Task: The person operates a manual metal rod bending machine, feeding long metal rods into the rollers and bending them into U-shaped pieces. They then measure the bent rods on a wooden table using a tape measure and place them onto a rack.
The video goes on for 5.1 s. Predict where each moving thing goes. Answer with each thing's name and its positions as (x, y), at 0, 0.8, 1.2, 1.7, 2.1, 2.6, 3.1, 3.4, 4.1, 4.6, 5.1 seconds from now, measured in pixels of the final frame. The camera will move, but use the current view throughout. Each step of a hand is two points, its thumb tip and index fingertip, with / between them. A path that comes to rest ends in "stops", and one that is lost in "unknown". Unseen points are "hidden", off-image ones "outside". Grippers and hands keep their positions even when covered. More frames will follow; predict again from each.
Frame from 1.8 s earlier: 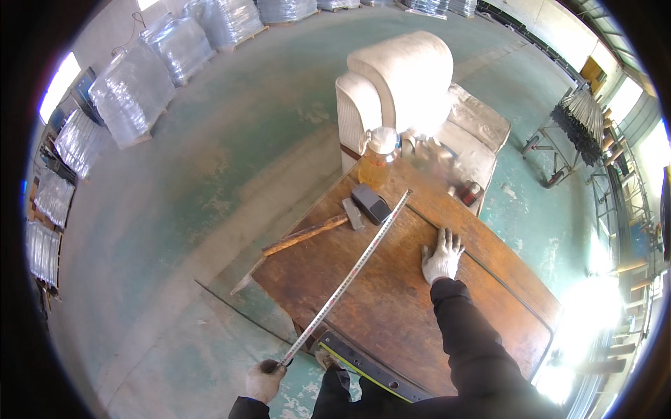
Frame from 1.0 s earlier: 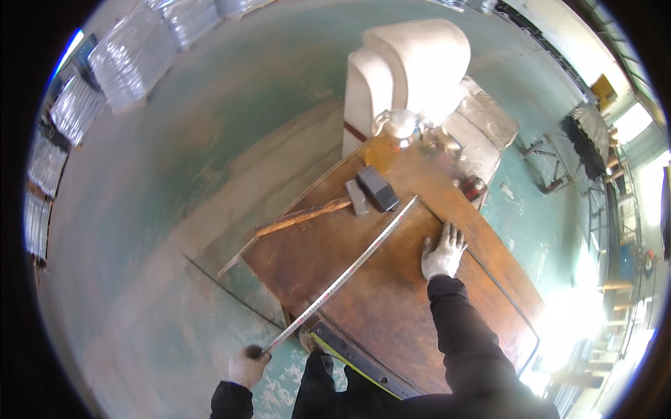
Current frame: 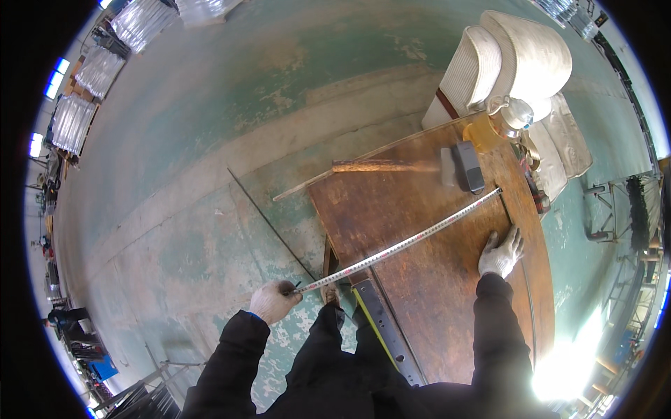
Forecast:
tape measure: (286, 288) (285, 288) (301, 279) (307, 316) (363, 359) (445, 381) (463, 377) stops
U-shaped dark metal rod: (527, 283) (527, 283) (527, 283) (527, 283) (527, 283) (527, 283) (520, 303) (545, 336) outside outside outside
left hand: (300, 296)/(293, 292) (298, 296)/(290, 291) (316, 287)/(308, 280) (325, 323)/(318, 321) (378, 364)/(371, 361) (448, 389)/(453, 380) (416, 411)/(410, 405) (405, 413)/(402, 409) outside outside outside
right hand: (496, 234)/(517, 225) (496, 234)/(517, 225) (493, 235)/(515, 226) (482, 272)/(507, 262) (480, 375)/(497, 372) (485, 398)/(494, 391) (531, 368)/(533, 362) (537, 390)/(539, 385) outside outside outside

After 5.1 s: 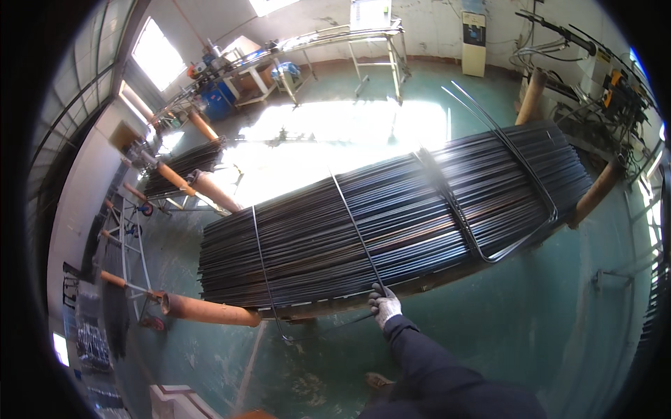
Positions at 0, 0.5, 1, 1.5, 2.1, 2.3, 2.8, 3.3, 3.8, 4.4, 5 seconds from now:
U-shaped dark metal rod: (453, 206) (453, 197) (455, 160) (461, 80) (119, 343) (135, 399) outside outside stops
left hand: (307, 418)/(308, 417) (312, 385)/(317, 385) (310, 374)/(312, 373) (300, 373)/(300, 369) outside outside outside outside outside outside outside
right hand: (372, 302)/(374, 283) (478, 249)/(484, 246) (489, 211)/(496, 221) (475, 182)/(462, 192) outside outside outside outside outside stops

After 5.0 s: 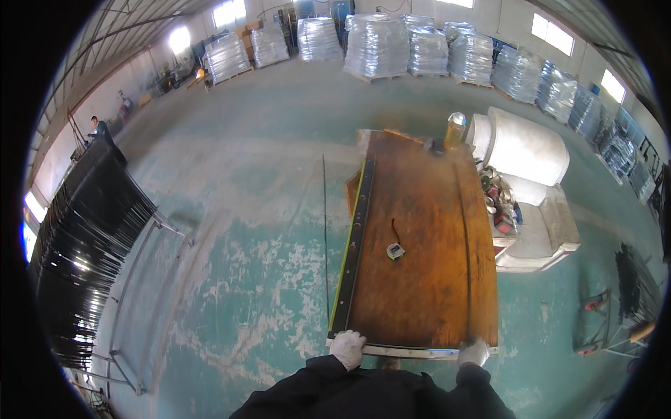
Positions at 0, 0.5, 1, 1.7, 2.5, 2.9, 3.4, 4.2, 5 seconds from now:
U-shaped dark metal rod: (467, 251) (468, 248) (428, 217) (469, 251) (469, 256) (468, 253) (469, 262) (488, 263) hidden
left hand: (361, 348)/(361, 346) (367, 348)/(362, 343) (444, 268)/(450, 264) (347, 314)/(345, 306) (359, 351)/(361, 347) (359, 351)/(361, 347) (360, 351)/(361, 347) (356, 346)/(359, 341) outside
right hand: (463, 345)/(472, 339) (468, 342)/(473, 338) (410, 337)/(414, 321) (468, 322)/(466, 324) (461, 348)/(473, 338) (462, 347)/(473, 338) (463, 346)/(474, 337) (476, 326)/(468, 331) unknown

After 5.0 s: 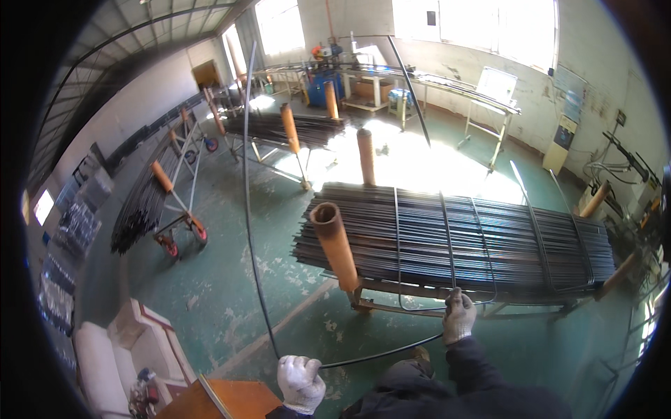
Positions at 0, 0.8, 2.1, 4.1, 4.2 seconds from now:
U-shaped dark metal rod: (448, 230) (487, 219) (534, 203) hidden hidden
U-shaped dark metal rod: (539, 236) (539, 236) (567, 205) (180, 409) (174, 409)
left hand: (313, 373)/(316, 368) (408, 310)/(411, 307) (562, 250)/(557, 251) outside outside
right hand: (457, 288)/(448, 302) (491, 273)/(491, 281) (575, 251)/(572, 253) (250, 389)/(257, 385) (243, 390)/(250, 385)

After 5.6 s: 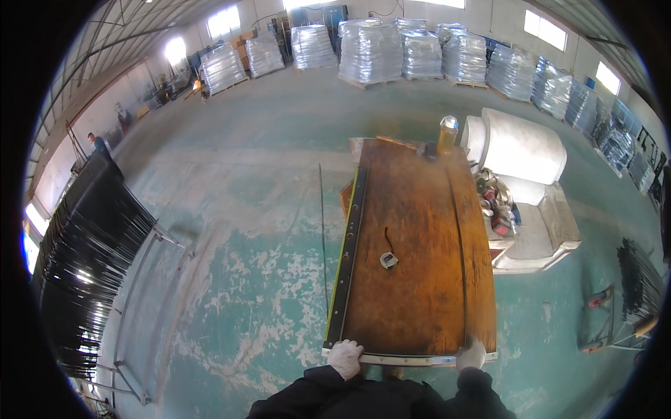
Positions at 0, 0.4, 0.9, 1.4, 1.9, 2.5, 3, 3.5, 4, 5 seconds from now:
U-shaped dark metal rod: (461, 251) (463, 255) (470, 251) (373, 214) (460, 258) (458, 264) (465, 261) (464, 264) (465, 265) (252, 242)
left hand: (359, 358)/(359, 354) (359, 359)/(359, 355) (376, 348)/(372, 345) (404, 289)/(416, 270) (338, 305)/(339, 297) (362, 352)/(364, 346) (362, 352)/(360, 350) (360, 359)/(358, 354) (363, 357)/(361, 353) outside/(331, 417)
right hand: (462, 349)/(470, 337) (460, 353)/(468, 346) (469, 346)/(472, 340) (391, 329)/(390, 321) (457, 319)/(451, 321) (458, 347)/(467, 339) (464, 347)/(470, 342) (461, 353)/(469, 346) (466, 346)/(473, 342) (369, 324)/(372, 320)

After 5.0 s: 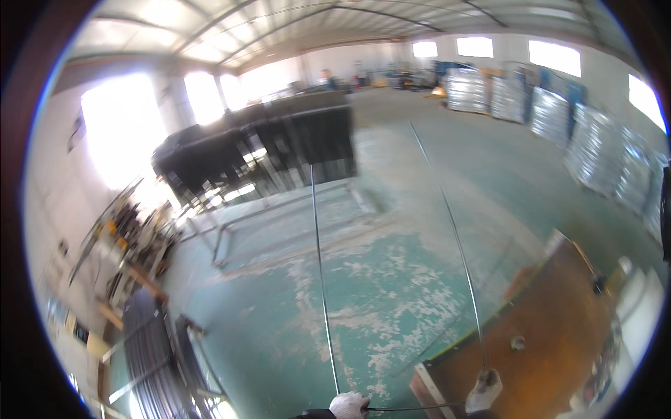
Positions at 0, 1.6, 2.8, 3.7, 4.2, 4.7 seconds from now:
U-shaped dark metal rod: (461, 251) outside outside outside outside hidden
U-shaped dark metal rod: hidden (144, 362) (119, 353) (102, 345) hidden hidden
left hand: (368, 411)/(369, 405) outside (139, 346)/(141, 350) (118, 341)/(117, 345) (183, 418)/outside (379, 406)/(395, 405)
right hand: (486, 371)/(486, 372) (192, 402)/(197, 400) (146, 350)/(146, 349) (145, 360)/(144, 360) outside outside

